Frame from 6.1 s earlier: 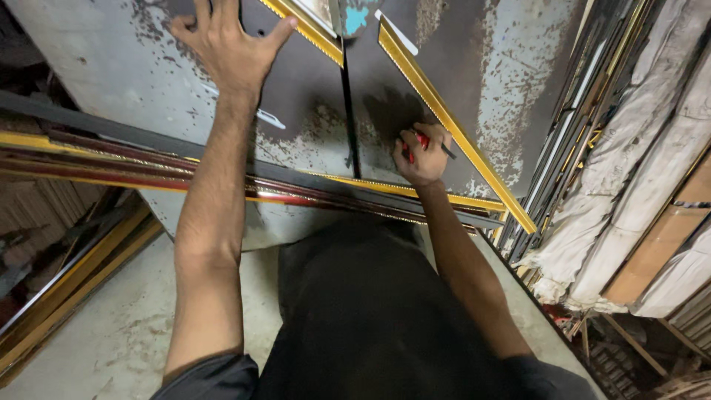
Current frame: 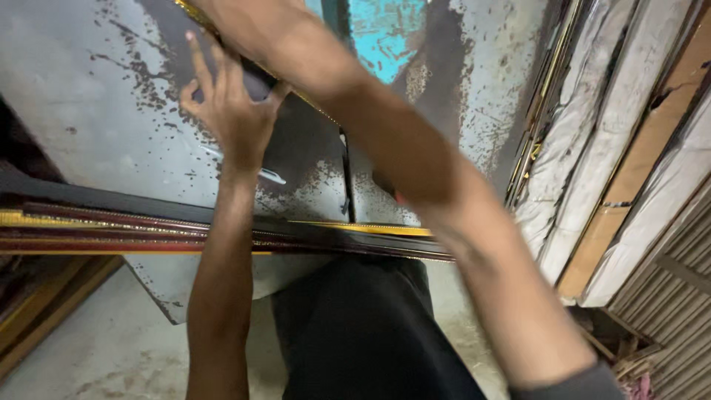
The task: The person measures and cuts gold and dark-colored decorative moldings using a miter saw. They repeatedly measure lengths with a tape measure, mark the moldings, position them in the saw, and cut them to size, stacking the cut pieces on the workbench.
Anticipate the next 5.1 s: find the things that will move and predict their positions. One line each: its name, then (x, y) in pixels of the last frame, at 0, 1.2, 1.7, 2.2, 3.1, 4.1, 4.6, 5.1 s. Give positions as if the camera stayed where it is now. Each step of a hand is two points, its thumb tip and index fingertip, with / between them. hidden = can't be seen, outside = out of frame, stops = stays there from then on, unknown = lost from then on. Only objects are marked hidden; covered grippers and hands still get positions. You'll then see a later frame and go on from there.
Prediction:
short gold molding piece: (261, 64) (219, 128) (210, 129) stops
gold molding piece: hidden (445, 69) (408, 30) (416, 52) (305, 98) (230, 109) (237, 123) (237, 123)
gold molding offcut: hidden hidden hidden hidden hidden (390, 144) (342, 164) (293, 178)
left hand: (293, 80)/(228, 37) (271, 160)/(228, 123) (306, 148)/(302, 146) (266, 141)/(260, 142) (297, 67)/(218, 17) (231, 85)/(157, 23) (296, 207)/(289, 185) (310, 182)/(319, 167)
right hand: (199, 37)/(199, 18) (403, 85)/(414, 60) (409, 35)/outside (423, 32)/(425, 13) (399, 181)/(407, 165) (421, 182)/(426, 176) (383, 208)/(380, 198) (358, 215)/(357, 198)

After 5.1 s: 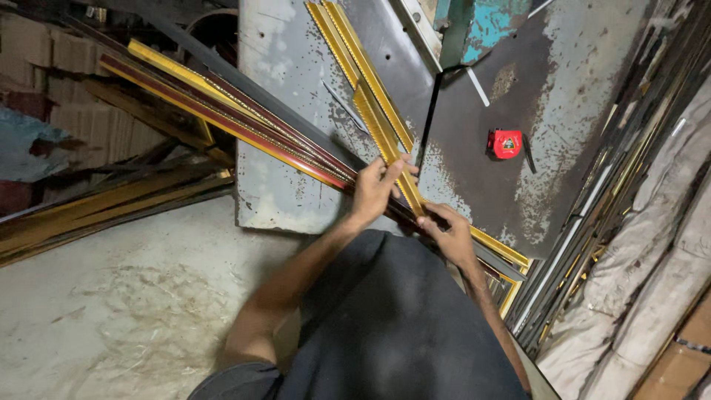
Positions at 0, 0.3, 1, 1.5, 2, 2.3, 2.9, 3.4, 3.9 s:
gold molding offcut: (389, 150) (400, 152) (389, 29) hidden hidden hidden hidden hidden outside
long gold molding with dark back: (294, 120) (294, 120) (335, 146) (334, 156) (338, 146) (333, 138) (347, 140) (588, 141) (623, 115)
left hand: (398, 164)/(407, 158) (411, 175)/(416, 167) (394, 10)/(390, 13) (314, 102)/(315, 87) (300, 151)/(296, 122) (290, 168)/(298, 153) (311, 177)/(306, 155) (443, 239)/(438, 197) (430, 217)/(425, 206)
right hand: (422, 220)/(425, 206) (422, 219)/(424, 208) (446, 209)/(443, 207) (416, 236)/(426, 218) (439, 219)/(442, 210) (427, 226)/(436, 209) (437, 215)/(436, 216) (535, 175)/(518, 168) (576, 139)/(586, 118)

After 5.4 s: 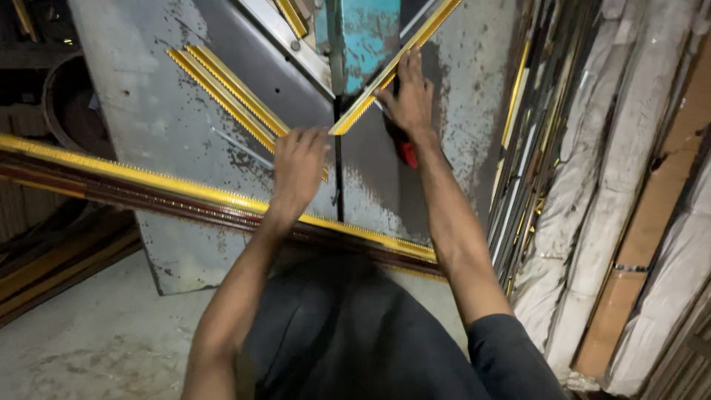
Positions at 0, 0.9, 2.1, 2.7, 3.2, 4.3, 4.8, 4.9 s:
long gold molding with dark back: (400, 61) (367, 90) (371, 163) (449, 224) (430, 120) (414, 132) (351, 236) (355, 225)
short gold molding piece: hidden hidden hidden (252, 108) (254, 143) (251, 190) stops
left hand: (327, 145)/(323, 131) (309, 137)/(305, 136) (277, 65)/(226, 14) (271, 106)/(210, 57) (284, 173)/(276, 145) (345, 240)/(338, 231) (287, 208)/(263, 191) (298, 178)/(264, 152)
right hand: (370, 77)/(407, 28) (362, 91)/(389, 35) (408, 212)/(407, 194) (440, 214)/(434, 202) (418, 123)/(412, 107) (415, 121)/(410, 110) (411, 282)/(402, 265) (415, 281)/(412, 265)

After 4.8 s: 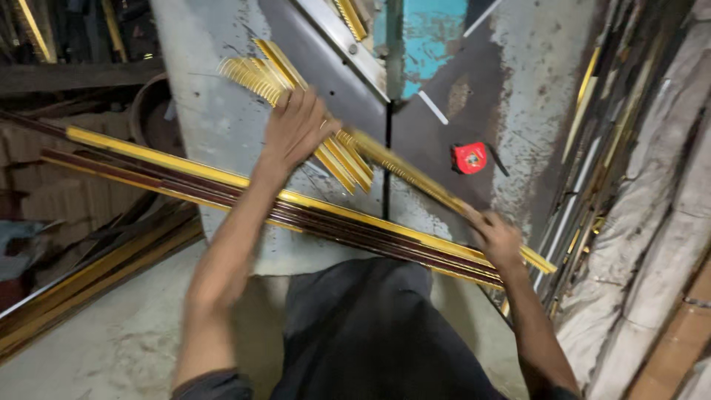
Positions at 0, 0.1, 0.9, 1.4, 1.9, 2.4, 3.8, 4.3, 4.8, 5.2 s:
long gold molding with dark back: (405, 172) (411, 160) (472, 180) (476, 192) (480, 181) (350, 230) (440, 86) (435, 91) (472, 77) (517, 77)
short gold molding piece: (311, 106) (311, 106) (311, 106) (313, 106) (311, 123) stops
short gold molding piece: hidden hidden (322, 43) (314, 104) (319, 116) stops
left hand: (345, 130)/(321, 113) (356, 103)/(325, 72) (339, 51)/outside (339, 122)/(330, 118) (329, 156)/(320, 141) (309, 212)/(293, 216) (368, 151)/(368, 133) (366, 146)/(366, 142) (399, 237)/(391, 224) (378, 198)/(379, 186)
right hand: (467, 225)/(460, 203) (470, 229)/(469, 210) (470, 182)/(479, 176) (457, 173)/(469, 167) (465, 175)/(466, 168) (396, 249)/(403, 226) (430, 78)/(461, 34) (417, 95)/(460, 48) (452, 71)/(496, 41) (517, 78)/(547, 56)

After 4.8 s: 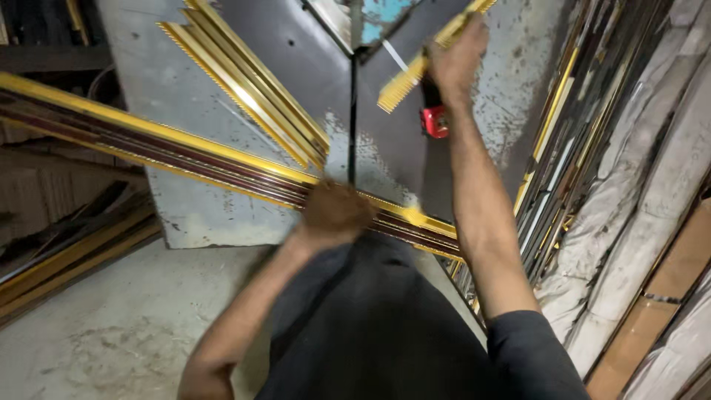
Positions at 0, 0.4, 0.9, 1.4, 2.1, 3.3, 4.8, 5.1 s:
red tape measure: (434, 122) (434, 122) (434, 122) (367, 174) (370, 217) (353, 265) (358, 273) (356, 273)
long gold molding with dark back: (444, 42) (491, 43) (190, 102) (348, 106) (120, 97) (119, 133) (144, 192) (145, 196)
left hand: (364, 213)/(356, 199) (338, 169)/(340, 156) (246, 127)/(267, 123) (338, 182)/(338, 178) (150, 121)/(176, 112) (130, 158)/(166, 119) (66, 201)/(147, 182) (57, 203)/(145, 186)
right hand: (423, 35)/(470, 1) (491, 44)/(523, 21) (413, 149)/(434, 121) (361, 183)/(371, 142) (353, 203)/(355, 187) (335, 233)/(338, 218) (336, 260)/(329, 242) (335, 261)/(327, 242)

